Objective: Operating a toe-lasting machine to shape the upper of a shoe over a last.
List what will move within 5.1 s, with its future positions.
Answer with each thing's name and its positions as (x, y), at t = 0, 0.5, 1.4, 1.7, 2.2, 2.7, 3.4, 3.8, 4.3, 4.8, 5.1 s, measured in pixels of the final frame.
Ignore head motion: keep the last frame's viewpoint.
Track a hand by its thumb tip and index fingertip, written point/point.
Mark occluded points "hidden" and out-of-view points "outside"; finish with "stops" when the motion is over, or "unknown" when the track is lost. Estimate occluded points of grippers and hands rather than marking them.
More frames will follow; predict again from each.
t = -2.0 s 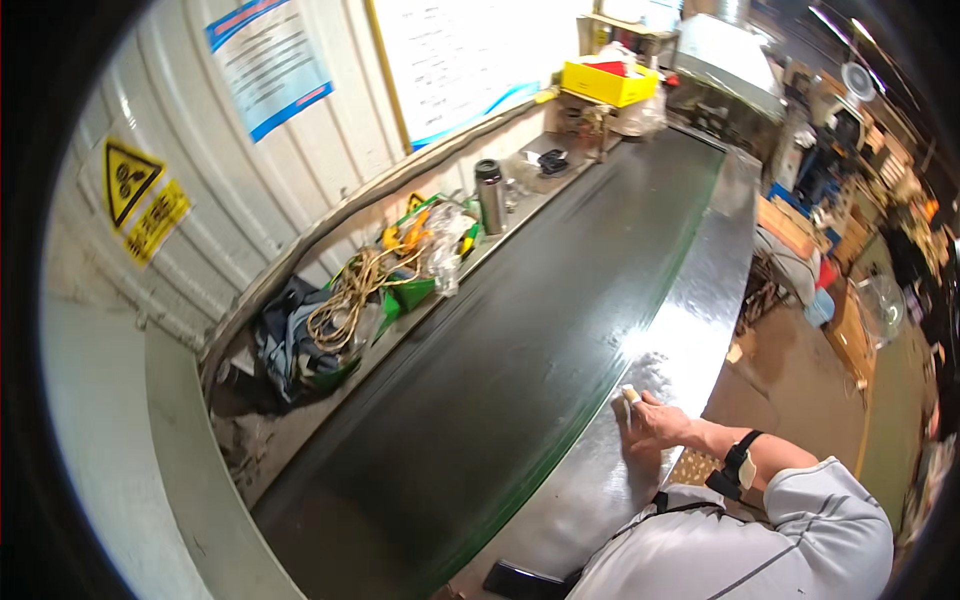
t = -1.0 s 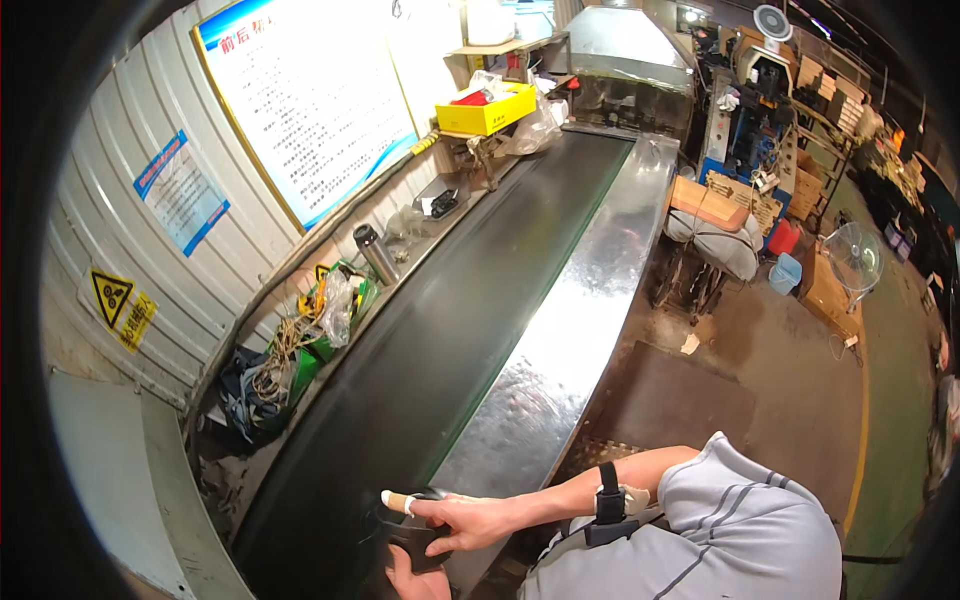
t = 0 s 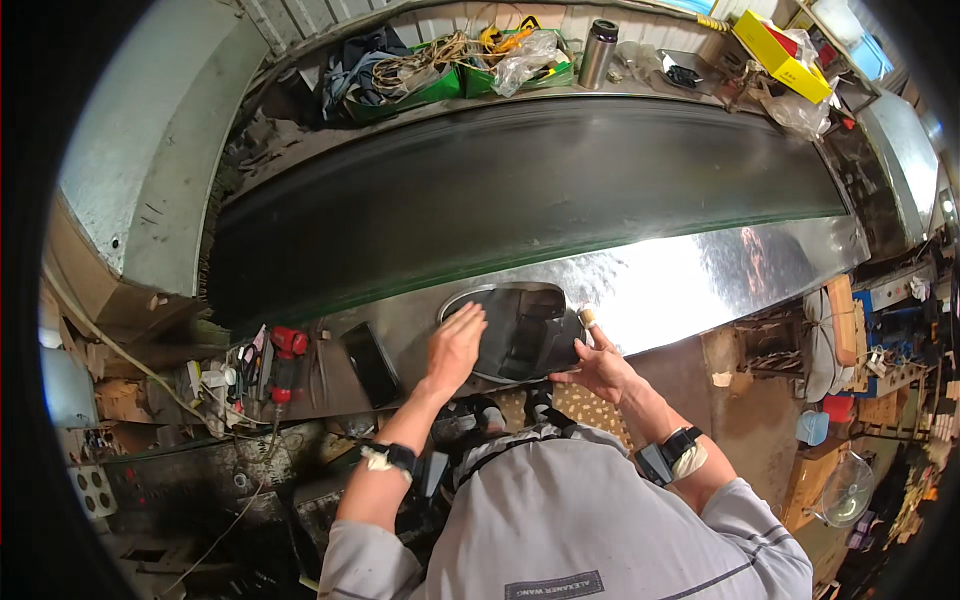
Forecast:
black leather shoe upper: (518, 330) (531, 330) (523, 340) (525, 335) (520, 344) (521, 342) (522, 341) (515, 338) (546, 334) (532, 325) (511, 321)
left hand: (483, 325)/(482, 313) (507, 328)/(505, 291) (500, 324)/(480, 284) (491, 309)/(475, 274) (501, 279)/(480, 252) (500, 288)/(482, 265) (502, 288)/(486, 267) (494, 283)/(477, 259) (510, 377)/(528, 301) (513, 407)/(533, 360) (497, 410)/(504, 405)
right hand: (575, 344)/(578, 317) (590, 330)/(569, 322) (588, 327)/(564, 327) (587, 325)/(566, 320) (585, 333)/(568, 326) stops

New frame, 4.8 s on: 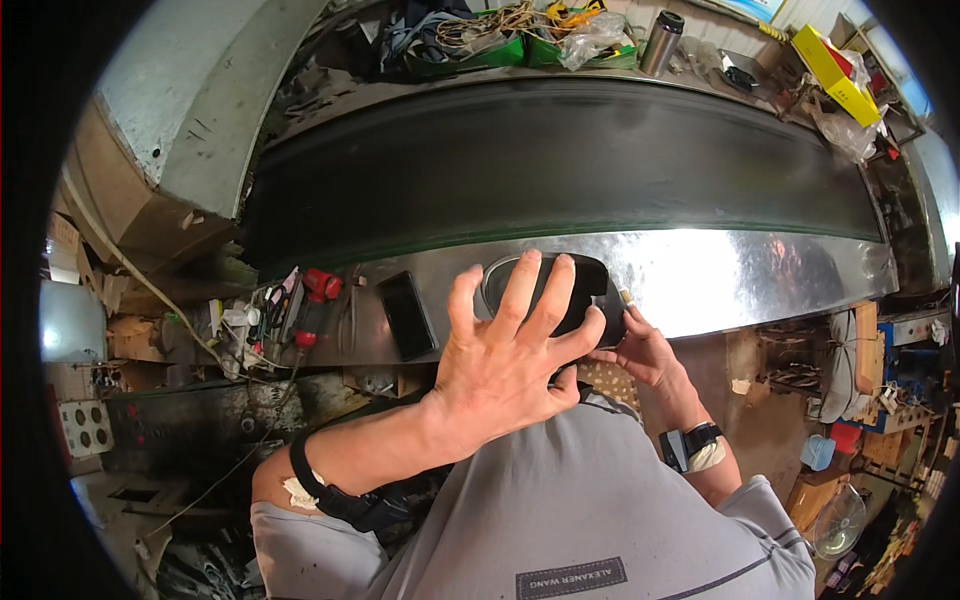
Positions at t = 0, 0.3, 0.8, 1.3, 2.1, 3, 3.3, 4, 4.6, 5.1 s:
black leather shoe upper: (574, 295) (555, 289) (549, 304) (547, 305) (516, 298) (551, 280) (556, 291) (574, 264) (581, 270) (515, 298)
green shoe last with white insole: hidden hidden hidden (254, 185) (254, 185) (254, 185) (251, 208) (336, 191) (507, 287) (546, 339)
left hand: (560, 367)/(591, 318) (546, 366)/(557, 360) (516, 387)/(502, 396) (484, 407)/(479, 411) (467, 310)/(469, 300) (283, 223)/(269, 226) (260, 252)/(241, 254) (329, 228)/(330, 198) (565, 364)/(559, 356) (479, 231)/(473, 239)
right hand: (628, 311)/(611, 299) (626, 310)/(606, 299) (626, 304)/(595, 306) (623, 310)/(594, 311) (629, 305)/(610, 312) (629, 289)/(603, 286) (636, 297)/(613, 295) (641, 302)/(617, 297) (663, 307)/(645, 298) (541, 372)/(549, 338)

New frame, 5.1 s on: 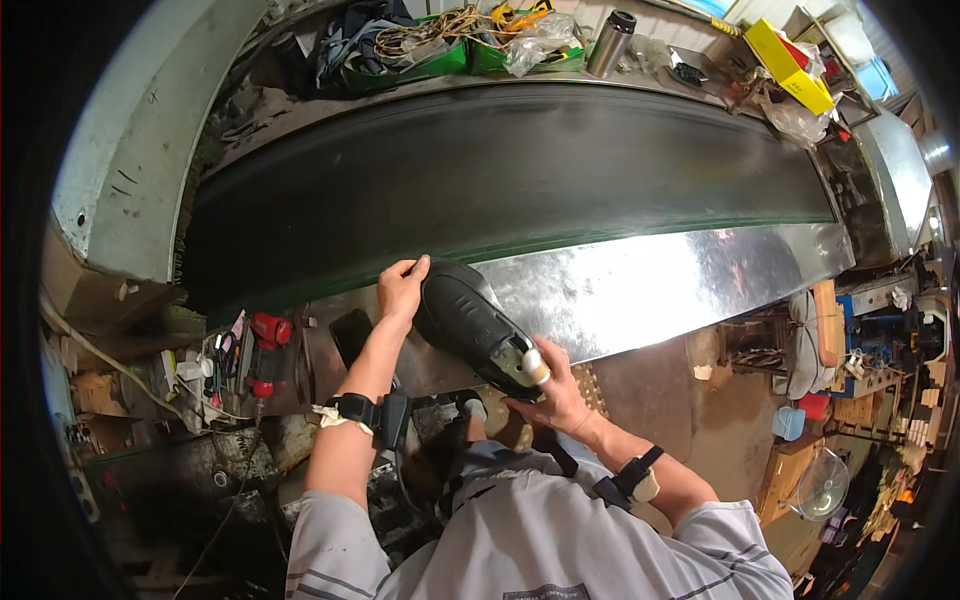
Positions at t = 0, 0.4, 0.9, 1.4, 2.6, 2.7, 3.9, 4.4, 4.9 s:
black leather shoe upper: (473, 325) (501, 350) (482, 375) (395, 599) outside outside outside stops
green shoe last with white insole: (510, 364) (543, 388) (532, 419) outside outside outside outside outside outside
left hand: (427, 257)/(421, 265) (463, 294)/(441, 300) (426, 314)/(414, 323) (298, 597)/(302, 588) outside outside outside outside outside
right hand: (509, 397)/(514, 365) (546, 414)/(549, 361) (541, 415)/(533, 347) (388, 565)/(381, 559) outside outside outside (349, 499)/(334, 462) (358, 453)/(346, 424)

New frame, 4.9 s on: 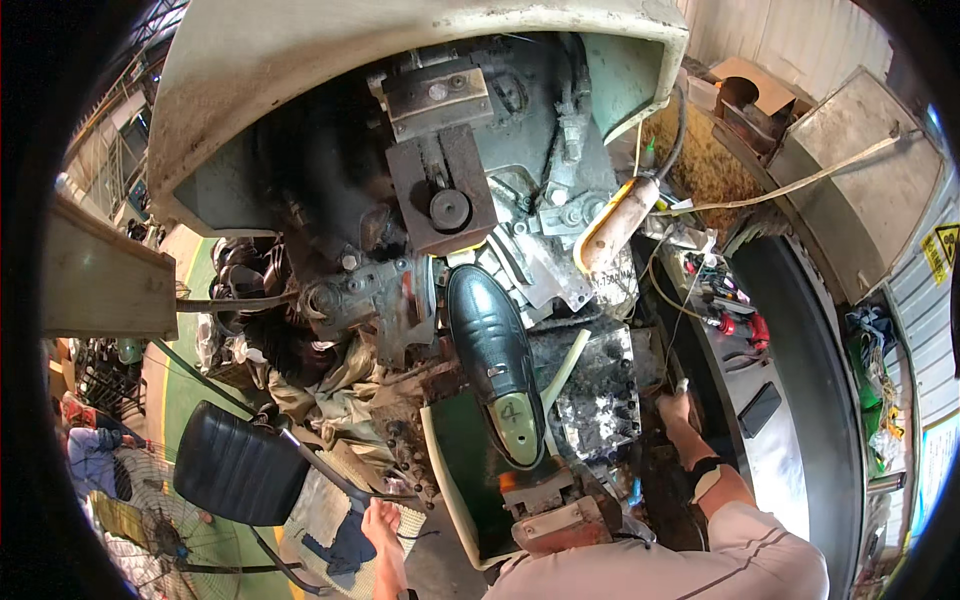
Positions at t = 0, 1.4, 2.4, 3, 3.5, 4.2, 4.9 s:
left hand: (371, 501)/(381, 504) (400, 458)/(410, 458) (452, 358)/(476, 352) (451, 361)/(475, 359) (451, 363)/(476, 355) (449, 361)/(477, 355) (378, 446)/(366, 443)
right hand: (650, 400)/(665, 388) (629, 419)/(634, 416) (530, 341)/(524, 326) (529, 344)/(531, 331) (525, 347)/(523, 334) (526, 348)/(521, 334) (640, 371)/(636, 363)

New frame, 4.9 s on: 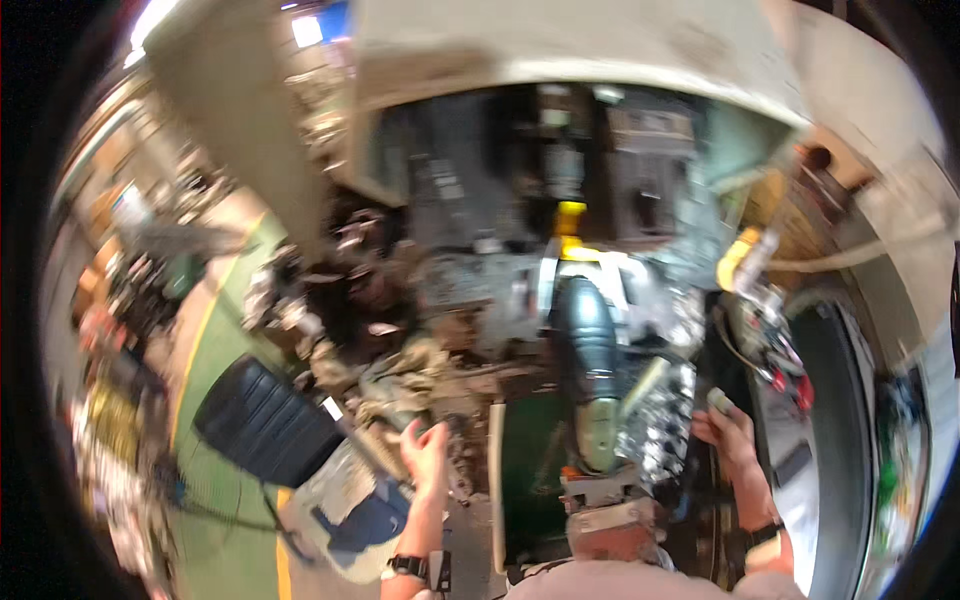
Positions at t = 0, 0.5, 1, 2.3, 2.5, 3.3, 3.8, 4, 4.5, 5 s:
black leather shoe upper: (590, 357) (618, 342) (606, 342) (609, 350) (613, 351) (595, 356) (604, 358) (606, 354) (681, 512) (781, 543)
green shoe last with white insole: (598, 430) (602, 403) (606, 373) (610, 379) (613, 379) (594, 397) (595, 397) (604, 394) (686, 581) (791, 562)
left hand: (450, 423)/(436, 418) (636, 408)/(588, 357) (624, 405)/(585, 356) (629, 408)/(578, 357) (630, 410)/(579, 358) (497, 452)/(487, 436) (530, 417)/(528, 403) (545, 400)/(542, 381) (691, 493)/(697, 429) (775, 476)/(769, 485)
right hand: (714, 407)/(709, 400) (657, 419)/(664, 409) (655, 420)/(665, 414) (659, 417)/(667, 409) (660, 417)/(669, 410) (663, 413)/(672, 411) (577, 434)/(639, 363) (592, 429)/(656, 360) (649, 574)/(713, 540) (770, 582)/(793, 557)

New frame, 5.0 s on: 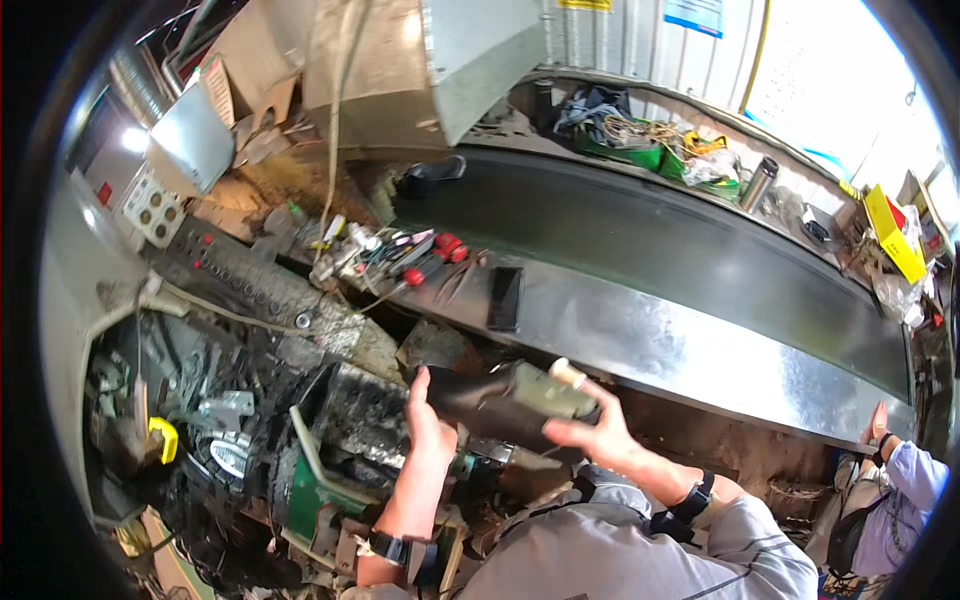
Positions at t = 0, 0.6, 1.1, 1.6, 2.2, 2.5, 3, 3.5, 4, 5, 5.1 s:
black leather shoe upper: (495, 408) (776, 315) (791, 312) stops
green shoe last with white insole: (547, 394) (776, 321) (790, 315) stops
black leather shoe upper: (435, 169) (435, 169) (435, 169) (440, 179) (524, 228) (636, 320) (653, 361) (663, 347) (668, 333) (692, 346) (697, 345)
green shoe last with white insole: hidden hidden hidden hidden hidden (436, 157) (436, 157) (425, 167) (416, 175) (639, 251) (653, 279)
left hand: (428, 371)/(450, 372) (465, 478)/(455, 467) (560, 335)/(562, 310) (441, 211)/(441, 187) (544, 212)/(536, 199) (583, 282)/(581, 286) (654, 342)/(664, 313) (540, 216)/(529, 198) (405, 215)/(394, 204) (594, 328)/(620, 320) (612, 368)/(636, 371)
right hand: (556, 429)/(560, 377) (806, 317)/(814, 323) (590, 371)/(585, 345) (635, 337)/(641, 336) (577, 265)/(599, 267) (671, 344)/(670, 354) (684, 390)/(677, 384) (708, 392)/(694, 386) (712, 384)/(697, 382) (720, 388)/(712, 378) (721, 391)/(711, 380)

